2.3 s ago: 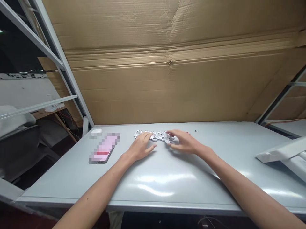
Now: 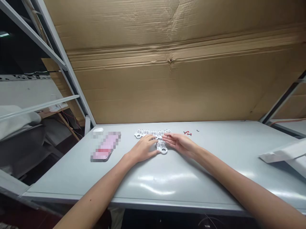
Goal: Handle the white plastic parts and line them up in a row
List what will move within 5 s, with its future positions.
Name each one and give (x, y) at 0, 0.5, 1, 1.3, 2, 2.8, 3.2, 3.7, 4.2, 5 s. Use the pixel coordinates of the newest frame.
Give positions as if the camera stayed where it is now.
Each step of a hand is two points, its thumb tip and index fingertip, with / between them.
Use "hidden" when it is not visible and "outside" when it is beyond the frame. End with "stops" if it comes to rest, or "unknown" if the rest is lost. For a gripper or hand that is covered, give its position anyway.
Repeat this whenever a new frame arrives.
white plastic part with ring hole: (162, 148) (162, 148) (162, 148) (162, 148) (177, 132) (175, 131) (177, 133) stops
left hand: (161, 151)/(161, 144) (160, 152)/(160, 144) (156, 143)/(154, 134) (147, 136)/(144, 133) (148, 140)/(144, 134) (150, 143)/(145, 134) (155, 145)/(152, 136) (156, 146)/(154, 137) (156, 147)/(154, 137) (158, 150)/(157, 139)
right hand: (168, 135)/(164, 134) (191, 127)/(186, 125) (180, 130)/(176, 126) (162, 155)/(155, 145) (179, 134)/(173, 127) (168, 143)/(166, 138) (161, 146)/(160, 137) (161, 146)/(161, 138) (162, 145)/(161, 138) (161, 151)/(163, 139)

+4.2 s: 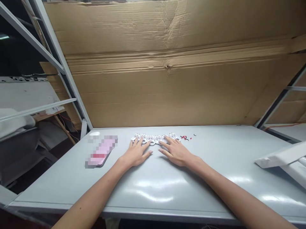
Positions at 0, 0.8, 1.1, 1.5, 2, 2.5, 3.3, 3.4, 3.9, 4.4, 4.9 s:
white plastic part with ring hole: (135, 138) (136, 138) (135, 138) (135, 138) (135, 138) (135, 138) (137, 137) (136, 137) (135, 137) (155, 147) (155, 152)
left hand: (153, 152)/(151, 142) (155, 155)/(154, 144) (154, 153)/(154, 144) (155, 156)/(156, 154) (157, 160)/(156, 156) (157, 161)/(157, 154) (138, 139)/(138, 133) (137, 139)/(137, 133) (137, 140)/(137, 134) (157, 153)/(158, 141) (156, 160)/(157, 147)
right hand: (159, 150)/(158, 142) (158, 156)/(160, 143) (159, 156)/(160, 142) (159, 158)/(161, 155) (160, 160)/(159, 152) (160, 161)/(159, 149) (184, 136)/(181, 136) (183, 137)/(181, 139) (183, 137)/(180, 140) (170, 130)/(169, 132) (166, 138)/(163, 138)

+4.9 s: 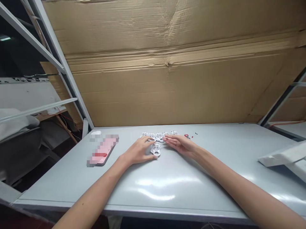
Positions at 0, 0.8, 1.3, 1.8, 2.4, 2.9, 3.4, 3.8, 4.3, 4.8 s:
white plastic part with ring hole: (156, 150) (158, 150) (158, 151) (158, 151) (158, 151) (157, 151) (154, 151) (137, 136) stops
left hand: (157, 159)/(158, 145) (159, 157)/(159, 146) (159, 157)/(159, 147) (159, 157)/(158, 148) (158, 156)/(157, 150) (156, 155)/(156, 149) (160, 160)/(157, 150) (142, 141)/(139, 134) (141, 144)/(136, 136) (146, 146)/(139, 138)
right hand: (168, 137)/(164, 137) (168, 135)/(167, 134) (167, 136)/(166, 134) (163, 140)/(162, 143) (161, 150)/(158, 153) (164, 153)/(157, 154) (162, 156)/(154, 153) (162, 154)/(157, 154) (162, 155)/(159, 155) unknown

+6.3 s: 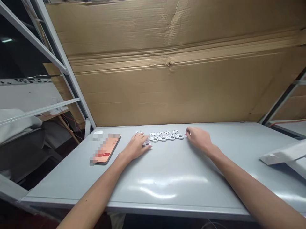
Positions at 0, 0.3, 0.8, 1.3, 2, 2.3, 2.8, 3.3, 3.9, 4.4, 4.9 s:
white plastic part with ring hole: (146, 141) (154, 146) (157, 150) (161, 150) (161, 149) (161, 149) (160, 150) (159, 151) (147, 145) (146, 138) (146, 137)
left hand: (150, 145)/(150, 137) (160, 152)/(159, 142) (160, 158)/(158, 146) (162, 158)/(160, 144) (160, 153)/(160, 146) (160, 154)/(160, 146) (158, 154)/(159, 145) (162, 159)/(160, 149) (148, 149)/(147, 144) (147, 142)/(144, 134) (146, 141)/(144, 134)

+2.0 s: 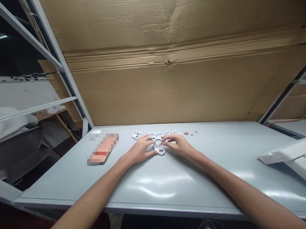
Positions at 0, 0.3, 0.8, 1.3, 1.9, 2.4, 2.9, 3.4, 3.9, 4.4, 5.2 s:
white plastic part with ring hole: (159, 148) (160, 149) (158, 149) (157, 150) (145, 144) (144, 138) (144, 136) stops
white plastic part with ring hole: (152, 134) (152, 134) (152, 134) (152, 134) (152, 134) (152, 134) (152, 134) (152, 134) (152, 135) (153, 139) (155, 145)
left hand: (158, 153)/(158, 145) (158, 153)/(158, 145) (156, 153)/(158, 145) (161, 159)/(158, 149) (146, 149)/(145, 144) (145, 142)/(142, 133) (144, 140)/(142, 133) (158, 153)/(158, 138) (158, 153)/(157, 143) (158, 152)/(159, 149) (158, 152)/(159, 152)
right hand: (163, 142)/(160, 144) (163, 146)/(160, 149) (163, 150)/(158, 153) unknown

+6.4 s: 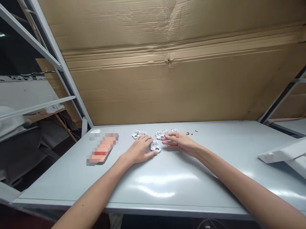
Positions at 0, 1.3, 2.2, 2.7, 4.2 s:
white plastic part with ring hole: (155, 147) (158, 148) (153, 145) (152, 142) (152, 136)
left hand: (158, 152)/(156, 145) (157, 153)/(157, 145) (157, 150)/(153, 142) (158, 155)/(156, 152) (166, 159)/(165, 143)
right hand: (164, 136)/(163, 139) (163, 147)/(158, 148) (164, 145)/(159, 146) (189, 129)/(185, 128) (190, 134)/(187, 136)

